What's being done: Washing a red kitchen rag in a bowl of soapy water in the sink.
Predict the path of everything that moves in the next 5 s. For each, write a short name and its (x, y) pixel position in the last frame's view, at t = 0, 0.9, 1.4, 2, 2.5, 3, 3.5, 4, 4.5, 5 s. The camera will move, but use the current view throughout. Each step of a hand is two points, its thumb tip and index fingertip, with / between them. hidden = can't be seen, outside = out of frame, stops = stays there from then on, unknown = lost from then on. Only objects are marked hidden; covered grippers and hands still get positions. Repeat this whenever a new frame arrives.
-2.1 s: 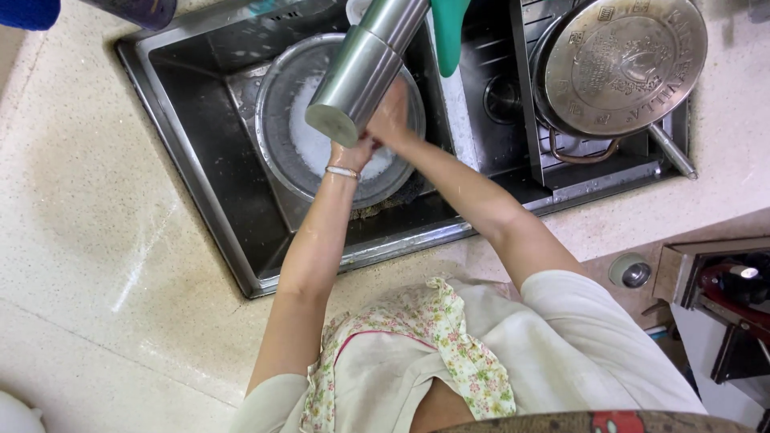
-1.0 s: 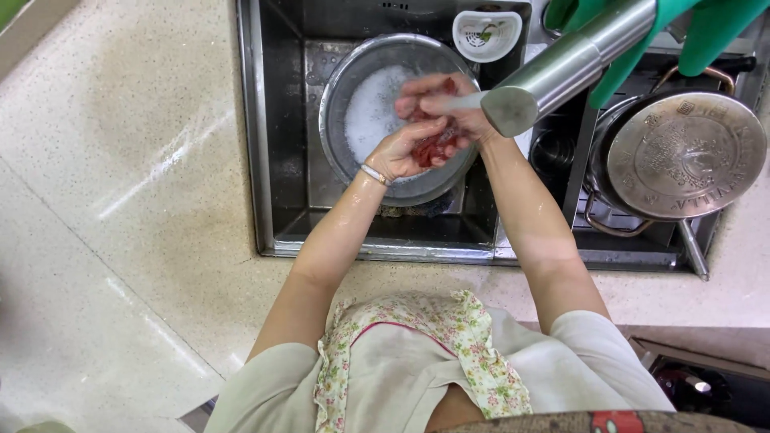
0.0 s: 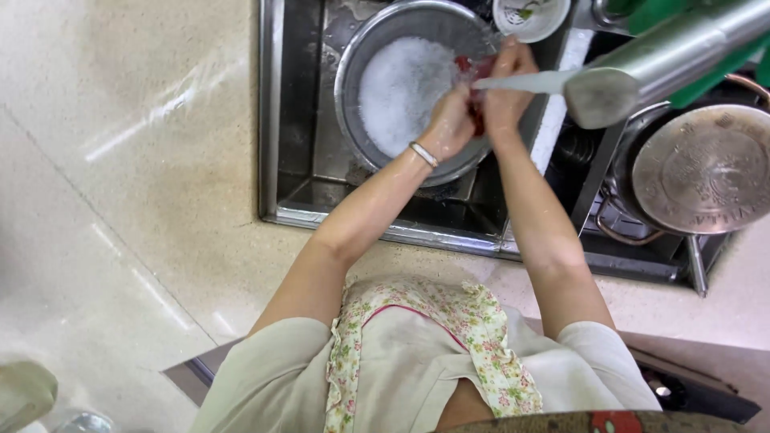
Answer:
red kitchen rag: (478, 94) (454, 103) (464, 93) (470, 94) (450, 48) (427, 103) (453, 45) hidden hidden hidden
left hand: (467, 77)/(482, 78) (468, 46)/(474, 67) (506, 59)/(513, 54) (455, 63)/(473, 62) (429, 29)/(463, 36) (451, 34)/(470, 60) (443, 50)/(461, 62) (467, 112)/(467, 108) (474, 91)/(458, 59) (462, 57)/(472, 56)
right hand: (510, 39)/(497, 61) (485, 45)/(484, 47) (478, 83)/(466, 65) (468, 47)/(478, 57) (431, 79)/(442, 71) (426, 86)/(445, 72) (445, 53)/(466, 29) (454, 75)/(434, 59) (460, 29)/(462, 27) (440, 71)/(447, 50)

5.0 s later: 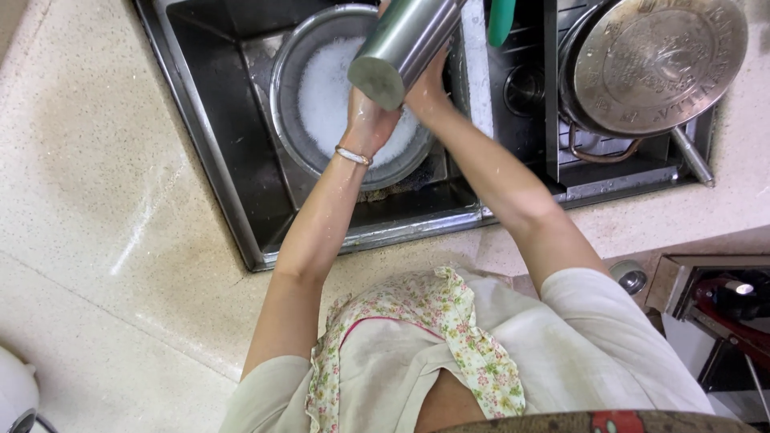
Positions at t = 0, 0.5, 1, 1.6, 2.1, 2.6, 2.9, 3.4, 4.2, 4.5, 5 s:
red kitchen rag: hidden (381, 23) (370, 26) (368, 26) (367, 27) (402, 102) (404, 115) (376, 115) (365, 118) (395, 138) hidden
round stainless steel bowl: (354, 97) (358, 99) (413, 109) (328, 110) (347, 95) stops
left hand: (377, 60)/(391, 54) (423, 65)/(404, 29) (412, 45)/(383, 16) (417, 47)/(404, 22) (370, 23)/(369, 16) (389, 54)/(401, 58) (380, 62)/(397, 62) (357, 37)/(346, 25) (356, 88)/(376, 101) (408, 111)/(402, 117) (436, 58)/(429, 58)
right hand: (353, 84)/(351, 63) (413, 125)/(445, 111) (381, 138)/(383, 123) (390, 110)/(391, 98) (395, 77)/(390, 62) (382, 57)/(394, 38) (382, 56)/(398, 53) (386, 84)/(375, 66) (240, 64)/(269, 66) (296, 75)/(294, 62) (362, 133)/(345, 72)

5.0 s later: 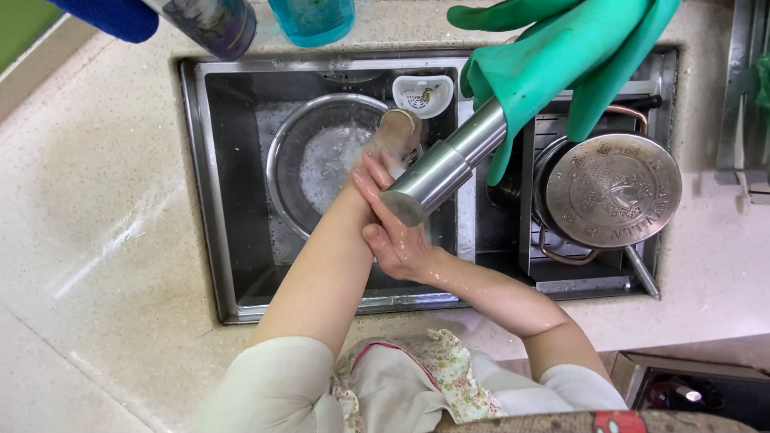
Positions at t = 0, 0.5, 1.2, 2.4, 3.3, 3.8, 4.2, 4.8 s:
red kitchen rag: hidden hidden (387, 169) hidden hidden hidden (367, 179) (392, 189)
left hand: (429, 152)/(423, 150) (392, 160)/(394, 141) (334, 151)/(363, 149) (347, 156)/(363, 149) (346, 148)/(363, 149) (361, 145)/(380, 147) (360, 149)/(382, 136) (380, 169)/(403, 170)
right hand: (364, 220)/(359, 173) (391, 156)/(392, 142) (341, 166)/(353, 149) (332, 185)/(358, 147) (348, 162)/(363, 149) (368, 146)/(383, 131) (345, 163)/(372, 138) (371, 162)/(368, 160)

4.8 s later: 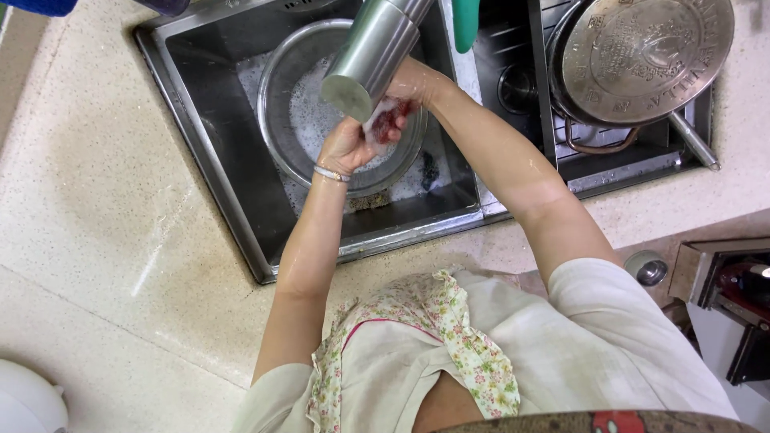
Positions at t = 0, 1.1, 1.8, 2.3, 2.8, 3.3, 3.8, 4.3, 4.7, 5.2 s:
red kitchen rag: (389, 120) (370, 74) (276, 97) (402, 137) (420, 143) (425, 145) (429, 179) (422, 139) (449, 211) hidden
round stainless steel bowl: (342, 108) (344, 117) (382, 126) (357, 120) stops
left hand: (370, 99)/(397, 96) (386, 62)/(393, 55) (291, 88)/(306, 78) (408, 131)/(430, 137) (444, 168)/(431, 169) (441, 154)/(441, 176) (453, 182)/(438, 192) (443, 157)/(431, 170) (465, 217)/(457, 231) (429, 134)/(423, 125)
right hand: (359, 94)/(356, 94) (411, 119)/(422, 113) (359, 178)/(365, 166) (428, 91)/(397, 69) (400, 106)/(392, 115) (445, 91)/(409, 108) (400, 123)/(400, 142) (420, 104)/(407, 91) (469, 157)/(444, 192) (422, 72)/(418, 105)

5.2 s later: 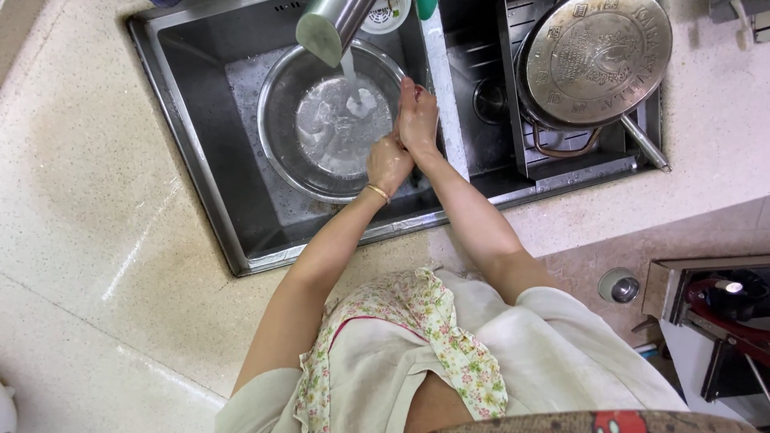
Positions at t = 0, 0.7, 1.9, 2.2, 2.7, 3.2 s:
red kitchen rag: hidden hidden (563, 280) (661, 359) outside outside
left hand: (411, 143)/(405, 135) (430, 174)/(415, 182) (517, 268)/(523, 235) (621, 369)/(683, 339) outside outside
right hand: (403, 82)/(399, 112) (389, 105)/(389, 130) (607, 302)/(618, 299) (653, 374)/(677, 369) outside outside

